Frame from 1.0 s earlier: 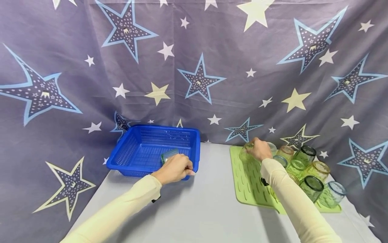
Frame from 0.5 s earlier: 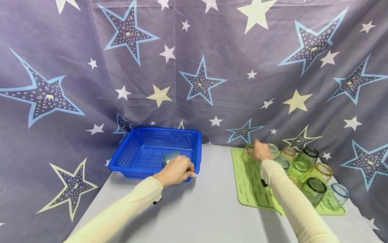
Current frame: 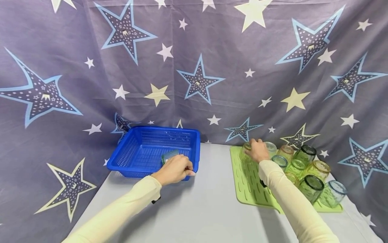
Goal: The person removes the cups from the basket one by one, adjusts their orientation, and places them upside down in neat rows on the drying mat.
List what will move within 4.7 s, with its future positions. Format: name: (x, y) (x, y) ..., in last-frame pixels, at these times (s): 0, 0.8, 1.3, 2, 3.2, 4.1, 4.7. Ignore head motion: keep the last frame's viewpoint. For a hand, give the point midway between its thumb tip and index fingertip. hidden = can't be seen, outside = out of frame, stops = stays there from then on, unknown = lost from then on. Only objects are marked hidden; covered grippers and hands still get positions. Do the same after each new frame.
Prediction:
light green glass cup: (170, 157) (170, 157) (170, 157) (170, 157) (171, 160) (159, 159) (151, 159)
left hand: (189, 173) (189, 171) (189, 172) (185, 171) (172, 154) (156, 152) (147, 151)
right hand: (242, 146) (225, 150) (204, 163) (190, 168) stops

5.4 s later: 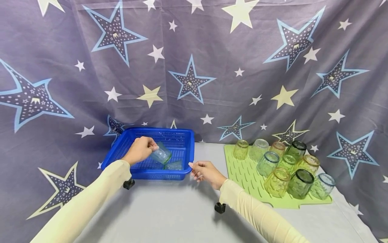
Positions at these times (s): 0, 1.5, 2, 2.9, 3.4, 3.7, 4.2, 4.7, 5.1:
light green glass cup: (161, 155) (182, 156) (185, 156) (210, 151) (225, 157) (234, 161) (247, 163) stops
left hand: (153, 148) (169, 151) (174, 153) (184, 171) stops
right hand: (185, 167) (188, 163) (190, 153) (211, 147) (223, 150) (230, 153) (240, 153) stops

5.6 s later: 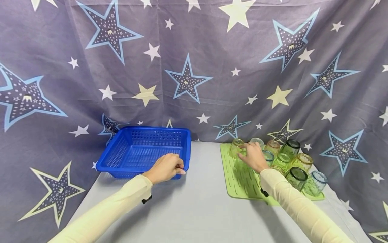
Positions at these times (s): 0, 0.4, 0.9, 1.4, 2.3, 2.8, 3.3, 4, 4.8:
clear glass cup with dark green base: (170, 166) (170, 166) (170, 166) (170, 166) (170, 163) (153, 161) (145, 160) (163, 159) (173, 159)
left hand: (179, 170) (178, 169) (177, 169) (163, 158) (172, 162) (154, 158) (144, 154) (154, 153) (161, 153)
right hand: (234, 150) (221, 153) (196, 166) (180, 168) (179, 169) (180, 169) (179, 169) (179, 169) (183, 164)

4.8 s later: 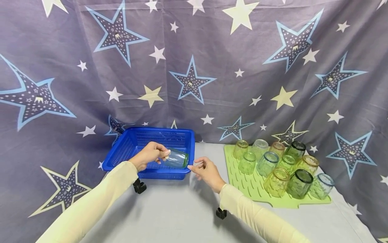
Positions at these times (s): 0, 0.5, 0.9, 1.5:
clear glass cup with dark green base: (177, 159) (182, 157) (190, 155) hidden
left hand: (165, 153) (169, 152) (175, 159) unknown
right hand: (187, 164) (185, 157) (192, 152) unknown

